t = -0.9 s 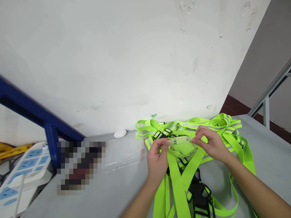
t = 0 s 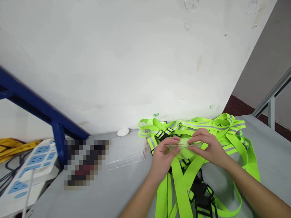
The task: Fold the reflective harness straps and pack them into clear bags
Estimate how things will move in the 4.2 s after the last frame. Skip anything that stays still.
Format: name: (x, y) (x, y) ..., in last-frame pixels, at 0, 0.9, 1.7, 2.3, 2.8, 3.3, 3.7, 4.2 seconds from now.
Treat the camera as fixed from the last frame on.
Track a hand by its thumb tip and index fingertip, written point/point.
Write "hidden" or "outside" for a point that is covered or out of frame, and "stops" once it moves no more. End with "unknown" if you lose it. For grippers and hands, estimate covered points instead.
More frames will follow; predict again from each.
clear zip bag with folded green harness: (185, 148) (183, 153) (185, 150) (182, 148) (182, 148) (185, 147) (183, 147) (177, 155)
left hand: (180, 147)/(178, 144) (183, 148)/(183, 150) (179, 145)/(179, 148) (172, 141)/(173, 142) (176, 144)/(175, 147) (172, 140)/(172, 146) (170, 139)/(172, 144) (162, 137)/(166, 140)
right hand: (189, 148)/(188, 144) (187, 149)/(186, 149) (189, 147)/(191, 148) (189, 143)/(192, 144) (190, 146)/(192, 146) (191, 144)/(194, 143) (193, 142)/(192, 141) (187, 165)/(181, 136)

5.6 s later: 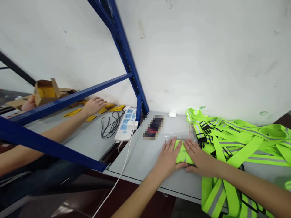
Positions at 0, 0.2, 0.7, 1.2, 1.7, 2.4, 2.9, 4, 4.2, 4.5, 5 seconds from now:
clear zip bag with folded green harness: (183, 154) (183, 150) (181, 142) stops
green reflective harness with black buckle: hidden hidden hidden (242, 170) (242, 170) (249, 171) (230, 141) (255, 137) (255, 138) (239, 149) (234, 148)
left hand: (187, 165)/(182, 141) (179, 159)/(178, 140) (189, 131)/(186, 122) (190, 126)/(190, 124) (224, 152)/(223, 144) (253, 174)/(246, 168) (222, 129)/(220, 129) (210, 118)/(210, 113) (216, 117)/(218, 113) (214, 133)/(228, 127) (210, 134)/(225, 128)
right hand: (185, 169)/(183, 144) (188, 164)/(184, 141) (203, 140)/(202, 133) (221, 140)/(219, 134) (234, 149)/(233, 150) (245, 143)/(242, 148) (231, 145)/(228, 143) (255, 132)/(248, 132) (251, 135)/(244, 134) (240, 149)/(238, 152) (233, 147)/(238, 150)

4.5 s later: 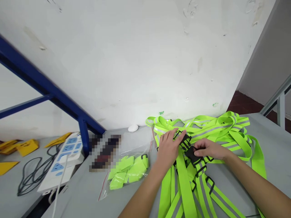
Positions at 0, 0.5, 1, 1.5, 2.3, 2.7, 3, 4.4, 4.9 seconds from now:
green reflective harness with black buckle: (193, 155) (189, 155) (192, 153) (197, 156) (193, 154) (190, 144) (184, 145) (199, 131) (196, 123)
left hand: (173, 142)/(185, 131) (169, 144)/(182, 133) (172, 143)/(186, 138) (176, 146)/(190, 144) (183, 153)/(193, 146) (175, 144)/(181, 139) (182, 142)/(186, 144) (149, 126)/(155, 125) (138, 113)/(144, 106)
right hand: (195, 154)/(196, 156) (189, 154)/(197, 154) (191, 149)/(200, 151) (195, 153)/(202, 156) (192, 150)/(195, 153) (190, 141)/(196, 147) (187, 150)/(189, 150) (283, 123)/(281, 123) (275, 116)/(285, 120)

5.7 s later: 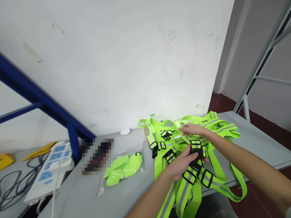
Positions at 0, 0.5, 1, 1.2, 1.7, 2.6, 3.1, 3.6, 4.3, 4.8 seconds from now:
green reflective harness with black buckle: (196, 151) (194, 144) (189, 124) (190, 129) (187, 133) (189, 134) (182, 146) (173, 148) (177, 133) (176, 137)
left hand: (199, 152)/(195, 145) (188, 174)/(195, 158) (156, 144)/(152, 148) (152, 138)/(146, 140) (143, 138)/(144, 138) (122, 124)/(124, 134) (129, 154)/(133, 162) (135, 167)/(138, 175) (145, 160)/(143, 155) (159, 148)/(159, 143)
right hand: (179, 130)/(183, 133) (209, 96)/(207, 99) (239, 89)/(240, 87) (249, 89)/(250, 93) (231, 116)/(236, 117) (249, 101)/(256, 91) (214, 101)/(218, 100) (186, 123)/(189, 121) (191, 110)/(195, 107) (180, 128)/(179, 126)

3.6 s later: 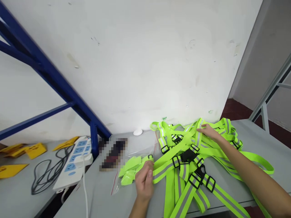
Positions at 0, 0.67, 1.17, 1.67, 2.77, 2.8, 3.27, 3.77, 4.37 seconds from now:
green reflective harness with black buckle: (186, 154) (189, 138) (189, 142) (191, 140) (186, 146) (184, 146) (180, 143) (178, 142) (179, 144)
left hand: (151, 169)/(154, 177) (159, 162)/(157, 158) (173, 152)/(173, 147) (186, 137)/(183, 136) (180, 156)/(182, 146) (179, 157)/(181, 146) (174, 149)/(171, 151) (175, 151)/(167, 145) (175, 147)/(174, 146)
right hand: (198, 129)/(201, 126) (203, 116)/(208, 113) (192, 134)/(191, 131) (192, 142)/(192, 136) (191, 142)/(194, 139) unknown

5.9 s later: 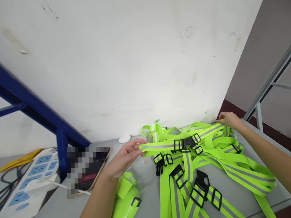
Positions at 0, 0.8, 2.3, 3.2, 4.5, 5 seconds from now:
green reflective harness with black buckle: (188, 142) (183, 149) (187, 144) (183, 141) (181, 140) (179, 148)
left hand: (143, 148)/(146, 143) (156, 148)/(158, 148) (184, 138)/(184, 140) (175, 141)/(175, 135) (152, 146)/(150, 140) (157, 149)/(155, 142)
right hand: (216, 121)/(221, 120) (189, 144)/(189, 141) (191, 144)/(191, 142) (197, 149)/(197, 133) (228, 127)/(231, 121) (201, 172)/(189, 157)

